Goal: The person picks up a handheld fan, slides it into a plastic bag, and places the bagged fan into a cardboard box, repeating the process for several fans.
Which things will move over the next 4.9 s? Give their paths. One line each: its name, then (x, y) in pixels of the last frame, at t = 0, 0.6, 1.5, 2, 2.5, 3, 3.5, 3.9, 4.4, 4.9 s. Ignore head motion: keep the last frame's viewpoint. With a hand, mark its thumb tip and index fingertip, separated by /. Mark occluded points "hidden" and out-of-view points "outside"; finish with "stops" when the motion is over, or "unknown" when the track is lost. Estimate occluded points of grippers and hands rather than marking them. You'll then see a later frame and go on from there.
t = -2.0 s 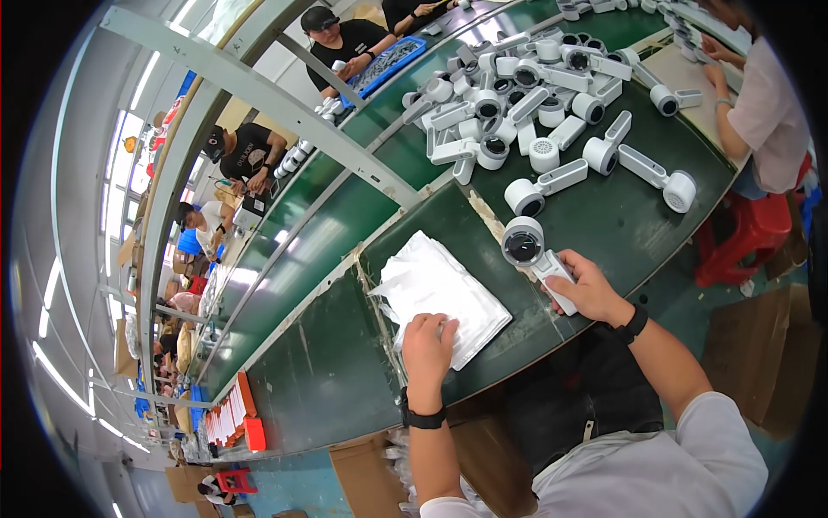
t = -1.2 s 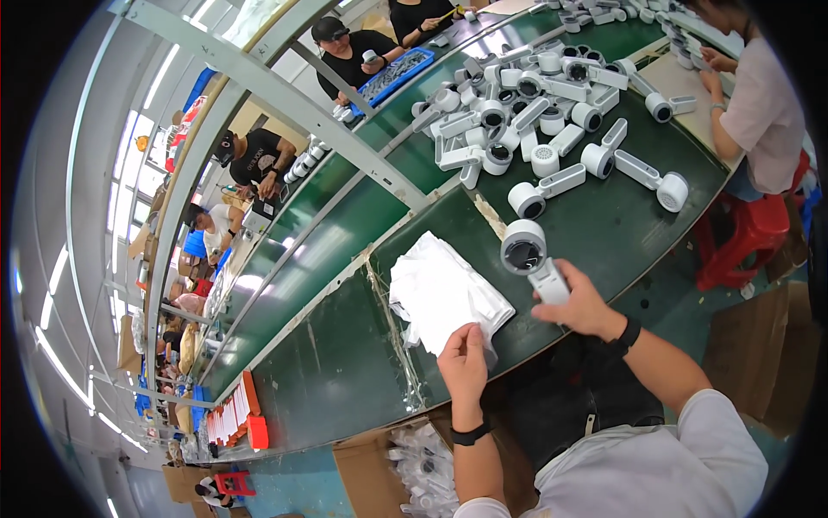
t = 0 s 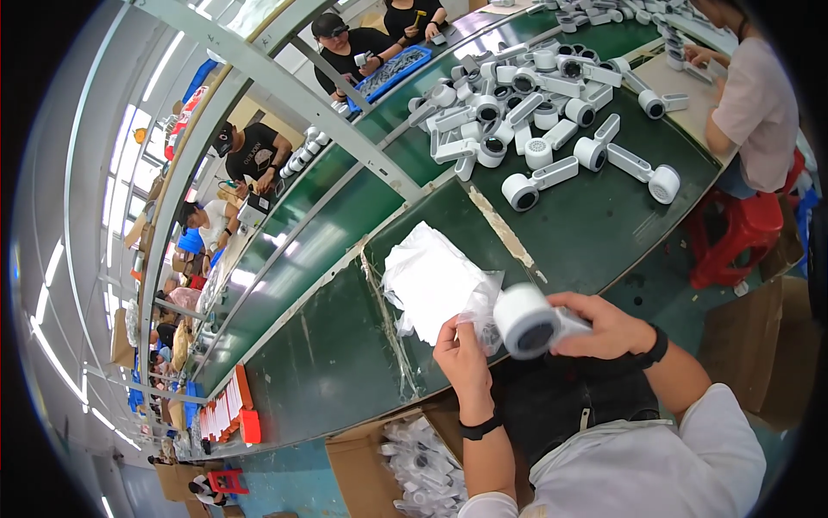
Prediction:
white handheld fan: (541, 321) (519, 335) (500, 318) (369, 359) (343, 344) stops
white handheld fan: (644, 172) (644, 172) (644, 172) (644, 172) (644, 172) (644, 172) (621, 211) (620, 207) (550, 275) (511, 261)
clear plastic bag: (481, 312) (491, 313) (496, 325) (370, 360) (340, 343) stops
left hand: (463, 317)/(470, 315) (478, 326)/(477, 319) (525, 351)/(507, 325) (406, 381)/(404, 378) (362, 359)/(341, 369) (412, 338)/(401, 330) (449, 302)/(441, 299) (445, 300)/(440, 297) (464, 304)/(469, 303) (445, 316)/(451, 314)
right hand: (560, 351)/(539, 300) (536, 346)/(514, 318) (516, 338)/(515, 308) (510, 328)/(509, 322) (523, 306)/(521, 300) (640, 168)/(644, 150) (636, 212)/(617, 209) (608, 222)/(616, 217) (554, 320)/(540, 287) (505, 303)/(510, 276)

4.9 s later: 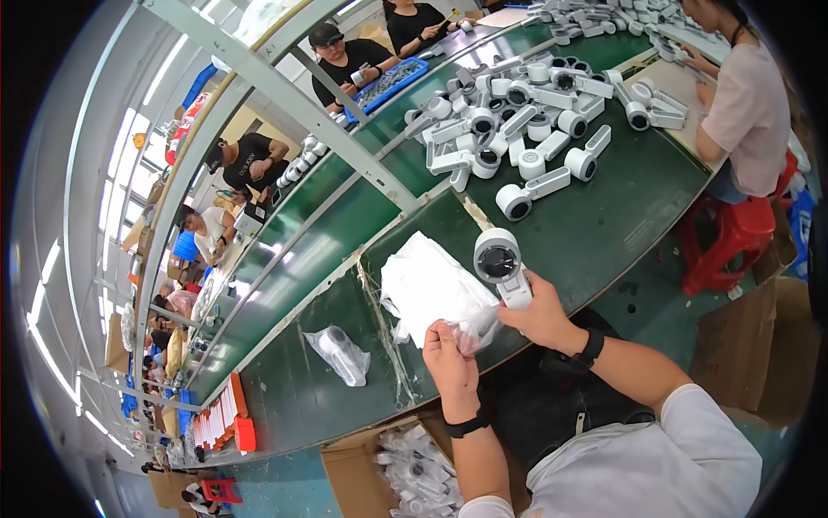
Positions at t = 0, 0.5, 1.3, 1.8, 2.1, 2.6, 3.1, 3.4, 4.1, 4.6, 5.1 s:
white handheld fan: (505, 269) (531, 287) (510, 312) (514, 289) (497, 313) (424, 352) (318, 380) (327, 364) stops
white handheld fan: (530, 193) (530, 193) (530, 193) (530, 193) (530, 193) (530, 193) (530, 193) (530, 193) (530, 193) (532, 196) (524, 223)
clear plastic bag: (471, 325) (488, 326) (482, 308) (511, 292) (499, 317) (433, 347) (319, 380) (327, 366) stops
left hand: (441, 323)/(447, 321) (466, 313)/(476, 312) (478, 312)/(474, 312) (537, 352)/(536, 346) (512, 334)/(503, 312) (443, 362)/(440, 345) (328, 392)/(330, 396) (322, 389)/(318, 394) (343, 388)/(326, 395) (449, 313)/(441, 305) (438, 306)/(435, 304)
right hand: (500, 309)/(504, 284) (532, 323)/(530, 293) (523, 328)/(514, 302) (520, 307)/(513, 279) (510, 327)/(502, 300) (509, 322)/(503, 322) (527, 301)/(528, 300) (531, 300)/(531, 299) (530, 308)/(528, 301) (551, 203)/(542, 179) (535, 244)/(538, 228)

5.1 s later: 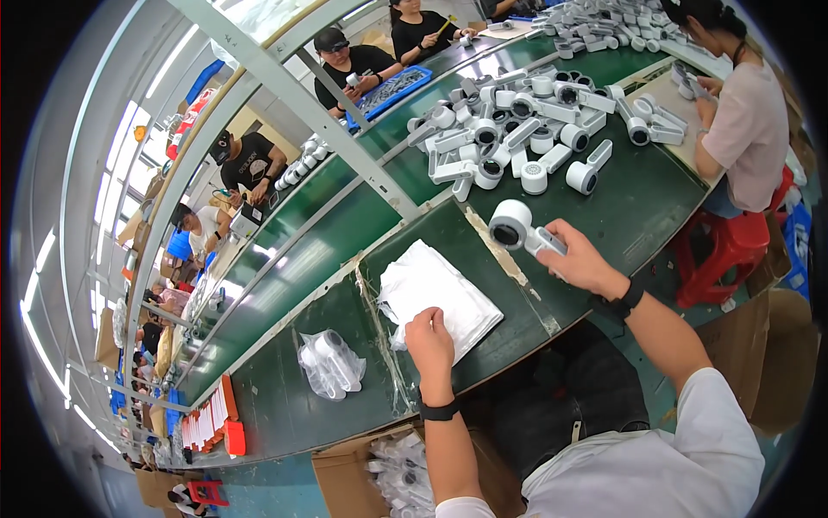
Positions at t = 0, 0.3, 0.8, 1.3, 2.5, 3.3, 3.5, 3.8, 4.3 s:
white handheld fan: (528, 233) (504, 279) (495, 278) (498, 274) (507, 320) (491, 322) (474, 332) (435, 347) (298, 417)
clear plastic bag: hidden (461, 319) (468, 324) (476, 326) (483, 315) (492, 322) (484, 329) (448, 343) (298, 414)
left hand: (439, 313)/(435, 311) (452, 315)/(450, 314) (452, 325)/(456, 322) (462, 328)/(460, 323) (493, 330)/(492, 323) (509, 350)/(499, 327) (489, 353)/(489, 331) (454, 368)/(457, 347) (321, 421)/(322, 423)
right hand: (538, 254)/(541, 238) (507, 322)/(505, 303) (493, 317)/(494, 300) (504, 309)/(502, 293) (522, 335)/(511, 306) (510, 328)/(507, 304) (524, 310)/(517, 299) (513, 333)/(506, 327) (510, 328)/(509, 326)

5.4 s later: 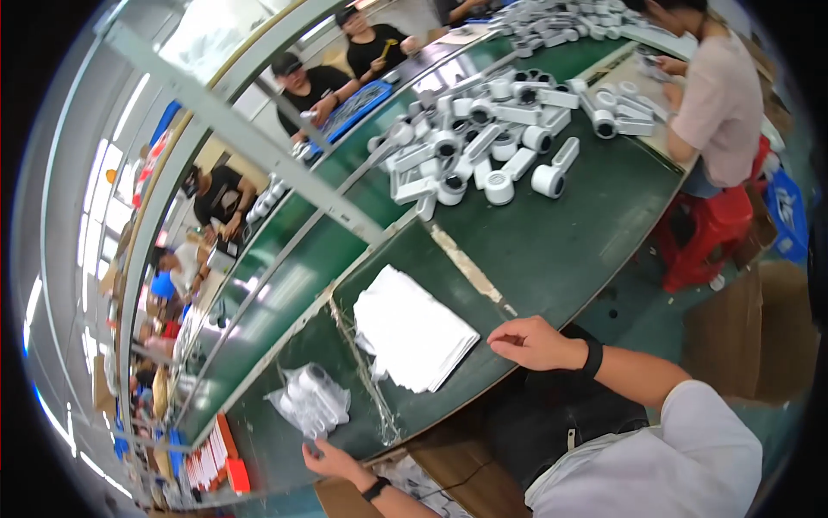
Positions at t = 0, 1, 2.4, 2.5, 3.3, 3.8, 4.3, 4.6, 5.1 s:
white handheld fan: (555, 170) (539, 196) (454, 313) (450, 314) (442, 287) (481, 347) (460, 329) (462, 301) (417, 360)
clear plastic bag: hidden hidden (447, 348) (447, 349) (449, 343) (458, 333) (450, 342) (464, 305) (420, 361)
left hand: (315, 440)/(304, 445) (415, 357)/(404, 351) (433, 337)/(432, 337) (434, 337)/(433, 336) (422, 338)/(423, 338) (433, 334)/(436, 330) (447, 338)/(442, 336) (491, 354)/(489, 349) (445, 376)/(438, 359)
right hand: (497, 346)/(495, 342) (570, 205)/(569, 189) (468, 356)/(474, 322) (466, 356)/(471, 321) (463, 322)/(470, 289) (511, 349)/(477, 303) (482, 347)/(465, 317) (477, 330)/(478, 292) (451, 363)/(446, 343)

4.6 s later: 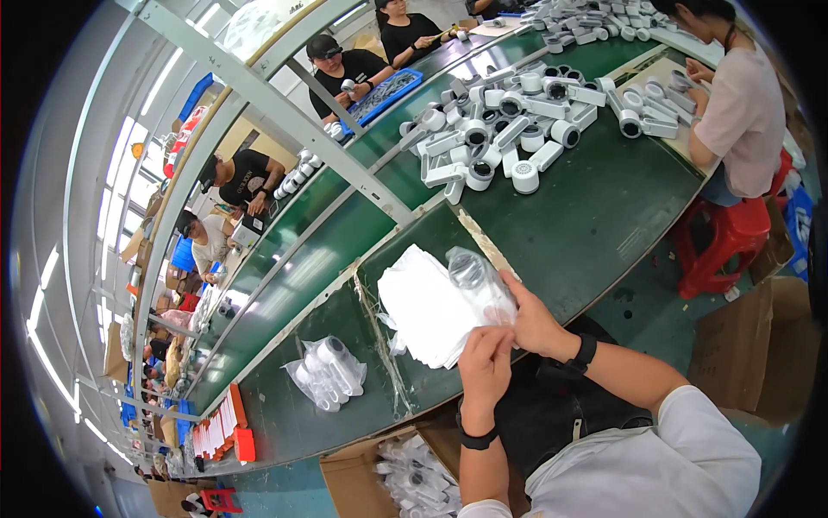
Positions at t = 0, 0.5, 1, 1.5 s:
white handheld fan: (480, 285) (433, 338) (289, 435) (310, 393)
clear plastic bag: (481, 289) (436, 340) (292, 430) (310, 394)
left hand: (504, 337)/(503, 331) (459, 356)/(453, 340) (308, 441)/(316, 445) (317, 415)/(310, 422)
right hand: (492, 314)/(495, 278) (465, 342)/(462, 323) (539, 193)/(530, 172) (565, 179)/(545, 161)

